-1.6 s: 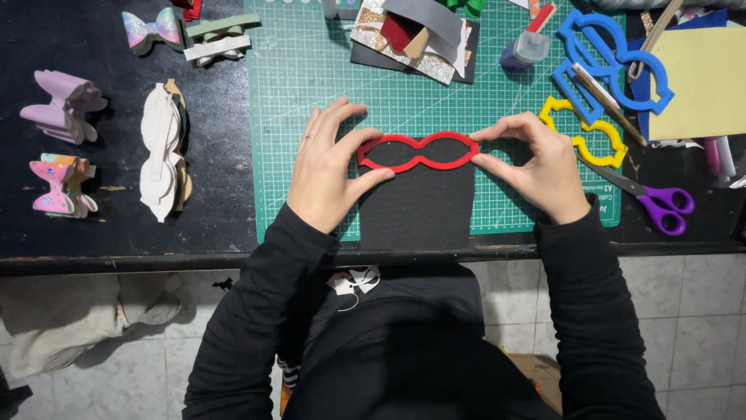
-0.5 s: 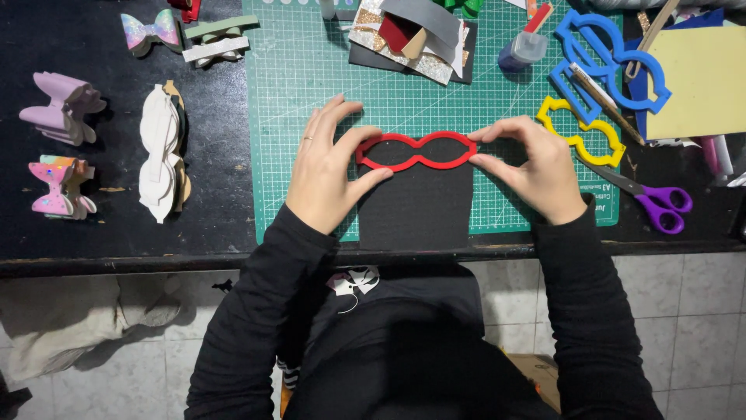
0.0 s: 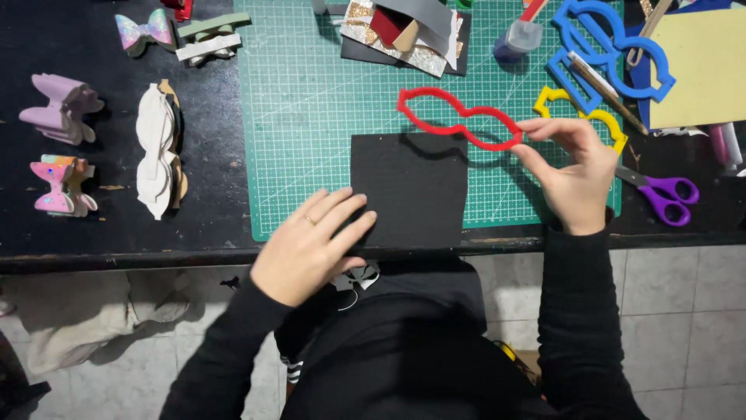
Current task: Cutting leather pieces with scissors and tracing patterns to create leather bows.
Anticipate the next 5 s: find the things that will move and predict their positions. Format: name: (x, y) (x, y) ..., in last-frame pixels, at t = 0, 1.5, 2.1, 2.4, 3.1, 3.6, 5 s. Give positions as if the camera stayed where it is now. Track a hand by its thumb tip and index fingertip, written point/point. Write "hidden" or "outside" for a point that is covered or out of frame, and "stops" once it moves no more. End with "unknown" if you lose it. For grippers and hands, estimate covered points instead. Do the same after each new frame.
red bow template: (462, 120) (423, 149) stops
left hand: (360, 266)/(369, 216) (402, 254)/(383, 204) (413, 251)/(398, 207) (413, 256)/(400, 205) (392, 216)/(384, 170) (391, 174)/(379, 115) (384, 165)/(374, 130)
right hand: (513, 151)/(536, 138) (480, 169)/(501, 161) (477, 163)/(494, 151) (477, 162)/(496, 151) (479, 163)/(498, 151) stops

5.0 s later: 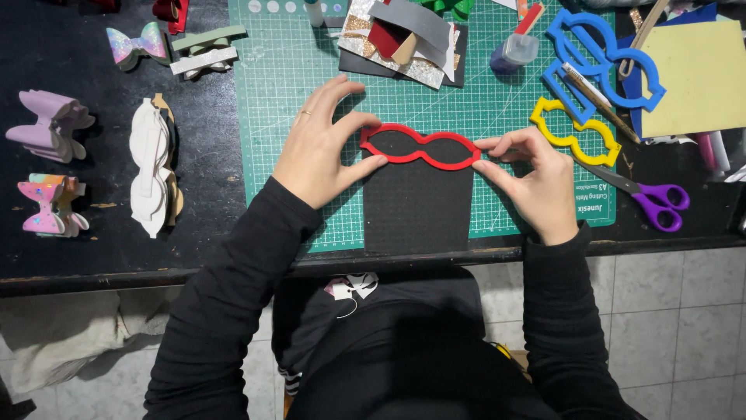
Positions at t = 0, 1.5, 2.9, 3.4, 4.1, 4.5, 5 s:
white marker pen: (586, 87) (586, 87) (586, 87) (599, 87) (407, 141) (399, 140) (395, 144)
left hand: (382, 163)/(372, 127) (389, 167)/(389, 132) stops
right hand: (477, 162)/(501, 151) (473, 167)/(480, 141) (629, 96)/(631, 83) (601, 104)/(621, 99) (391, 142)/(413, 130) (390, 136)/(415, 130) (381, 144)/(404, 138)

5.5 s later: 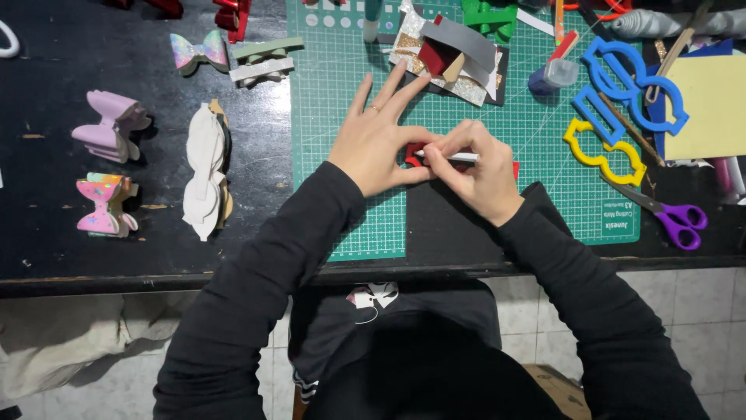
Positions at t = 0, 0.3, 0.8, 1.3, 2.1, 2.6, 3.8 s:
white marker pen: (449, 155) (448, 151) (453, 152) (456, 153) (466, 148) (499, 145) (455, 149)
right hand: (428, 149)/(451, 148) (428, 148)/(451, 146) (433, 148)/(456, 146) (435, 149)/(458, 145) (450, 154)/(470, 146) (475, 147)/(501, 141) (436, 148)/(460, 144)

